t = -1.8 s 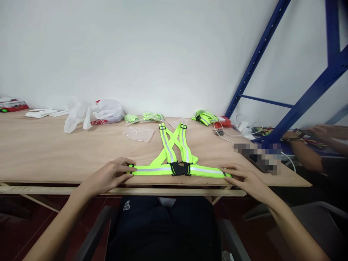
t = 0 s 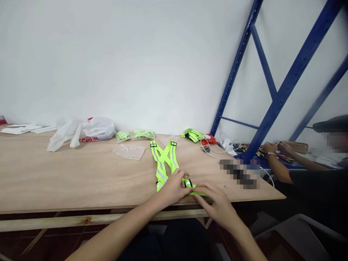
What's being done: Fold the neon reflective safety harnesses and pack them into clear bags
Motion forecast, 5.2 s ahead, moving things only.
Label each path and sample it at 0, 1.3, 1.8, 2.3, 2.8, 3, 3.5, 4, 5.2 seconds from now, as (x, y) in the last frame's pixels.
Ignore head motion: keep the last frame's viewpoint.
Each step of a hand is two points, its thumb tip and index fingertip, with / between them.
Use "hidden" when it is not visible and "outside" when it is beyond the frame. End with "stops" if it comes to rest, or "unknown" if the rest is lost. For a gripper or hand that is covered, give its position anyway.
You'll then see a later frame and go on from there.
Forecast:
neon reflective safety harness: (167, 167) (168, 169) (164, 162) (165, 163) (165, 167) (166, 169) (166, 170) (167, 173) (168, 175)
left hand: (192, 190)/(190, 178) (186, 209)/(183, 196) (180, 216)/(183, 202) (156, 189)/(161, 189) (157, 191)/(160, 190) (158, 193)/(160, 193) (161, 196)/(162, 196) (162, 207)/(161, 200) (165, 188)/(163, 191)
right hand: (197, 193)/(190, 190) (184, 178)/(179, 162) (153, 187)/(148, 174) (155, 184)/(146, 179) (169, 190)/(162, 182) (171, 197)/(165, 184) (170, 203)/(164, 187) (173, 202)/(164, 192) (176, 188)/(170, 182)

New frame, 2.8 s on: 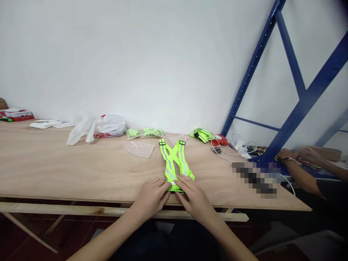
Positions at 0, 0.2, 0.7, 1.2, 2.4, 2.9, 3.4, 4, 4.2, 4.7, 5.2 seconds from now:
neon reflective safety harness: (175, 167) (176, 168) (176, 170) (177, 173) (178, 175) (178, 172) (179, 173) (181, 180) (181, 179) (180, 175) (181, 175)
left hand: (166, 190)/(170, 190) (168, 192)/(170, 193) (171, 195)/(171, 195) (171, 207)/(171, 200) (175, 188)/(173, 191) (176, 181)/(176, 179) (174, 187)/(179, 186) (175, 205)/(185, 191) (176, 196)/(176, 194) (175, 172)/(171, 176) (175, 180)/(177, 181)
right hand: (179, 191)/(171, 181) (181, 198)/(175, 184) (180, 203)/(175, 187) (183, 203)/(174, 192) (187, 189)/(181, 183) (185, 181)/(178, 175) (187, 192)/(180, 178) (193, 204)/(184, 192) (191, 200)/(187, 193) (186, 176)/(188, 181) (183, 190)/(182, 178)

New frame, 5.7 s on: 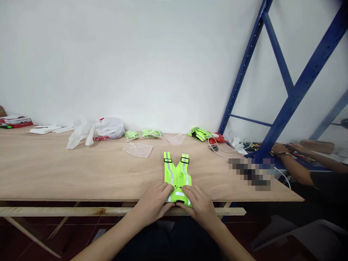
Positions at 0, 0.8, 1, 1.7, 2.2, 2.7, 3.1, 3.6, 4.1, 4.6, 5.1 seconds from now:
neon reflective safety harness: (178, 183) (178, 175) (177, 174) (178, 185) (177, 177) (177, 176) (177, 177) (175, 181) (177, 183) (175, 184) (174, 188)
left hand: (172, 203)/(173, 196) (176, 172)/(172, 171) (175, 172)/(172, 172) (170, 191)/(171, 186) (172, 171)/(171, 169) (173, 169)/(163, 167) (173, 169)/(170, 164) (173, 186)/(174, 175) (172, 188)/(176, 177) (174, 187)/(179, 179) (176, 165)/(175, 170)
right hand: (178, 203)/(178, 190) (179, 170)/(183, 172) (179, 174)/(182, 173) (183, 194)/(182, 188) (181, 172)/(182, 176) (181, 171)/(185, 169) (181, 171)/(182, 169) (181, 177)/(175, 174) (175, 190)/(178, 180) (174, 189)/(168, 171) (176, 191)/(168, 176)

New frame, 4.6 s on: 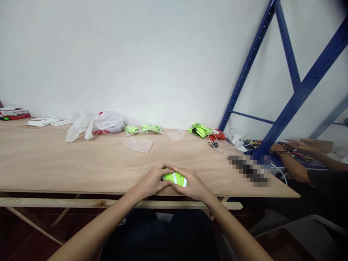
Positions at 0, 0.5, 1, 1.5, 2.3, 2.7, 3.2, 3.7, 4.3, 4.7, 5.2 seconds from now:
neon reflective safety harness: (175, 178) (174, 182) (175, 182) (172, 182) (181, 178) (182, 179) (182, 179) (192, 174) (190, 174) (187, 176) (187, 179)
clear zip bag: (138, 145) (138, 145) (138, 145) (138, 145) (151, 152) (151, 158) (152, 162) (157, 164) (167, 168) (170, 170) (173, 171)
left hand: (174, 181)/(179, 174) (177, 160)/(176, 165) (181, 160)/(183, 167) (174, 151)/(178, 159) (154, 165)/(156, 144) (154, 148)/(151, 141) (147, 150)/(143, 149) (162, 179)/(172, 156) (178, 183)/(187, 157) (179, 187)/(189, 160) (186, 190)/(194, 174)
right hand: (174, 184)/(168, 166) (176, 185)/(169, 171) (168, 189)/(169, 174) (172, 184)/(165, 172) (180, 183)/(176, 171) (180, 183)/(176, 172) (180, 183)/(176, 172) (190, 178)/(188, 168) (190, 178)/(188, 167) (188, 181)/(185, 170) (189, 183)/(188, 173)

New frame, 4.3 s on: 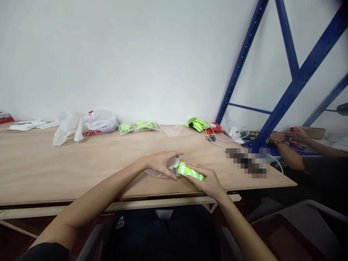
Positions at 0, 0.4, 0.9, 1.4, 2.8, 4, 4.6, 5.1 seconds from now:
neon reflective safety harness: (188, 171) (185, 173) (185, 177) (187, 179) (168, 170) (169, 170) (166, 168) (165, 169)
clear zip bag: (162, 167) (165, 170) (168, 171) (171, 174) (169, 172) (171, 173) (169, 174) (168, 175)
left hand: (176, 181)/(184, 154) (177, 185)/(186, 157) (184, 188)/(192, 171) (183, 193)/(194, 172) (183, 197)/(195, 173) (182, 198)/(196, 167) (184, 201)/(193, 170) (189, 194)/(194, 172)
right hand: (188, 175)/(185, 164) (186, 179)/(182, 168) (187, 181)/(185, 170) (197, 190)/(191, 173) (183, 179)/(172, 175) (178, 180)/(179, 184) (193, 176)/(195, 187) (194, 181)/(187, 180)

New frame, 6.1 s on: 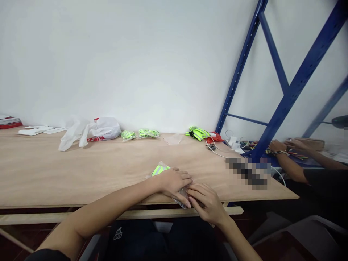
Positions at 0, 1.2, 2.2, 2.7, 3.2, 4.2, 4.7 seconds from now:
clear zip bag: (171, 184) (172, 183) (170, 181) (170, 182) (170, 175) stops
left hand: (190, 208)/(194, 184) (184, 206)/(183, 198) (169, 190)/(173, 193) (168, 197)/(172, 202) (160, 161)/(160, 164) (158, 159)/(156, 160) (157, 161)/(155, 163)
right hand: (191, 196)/(185, 194) (192, 198)/(186, 198) (194, 192)/(190, 189) (195, 190)/(189, 190) (190, 162)/(191, 162) (190, 165)/(190, 166) (189, 167)/(188, 168)

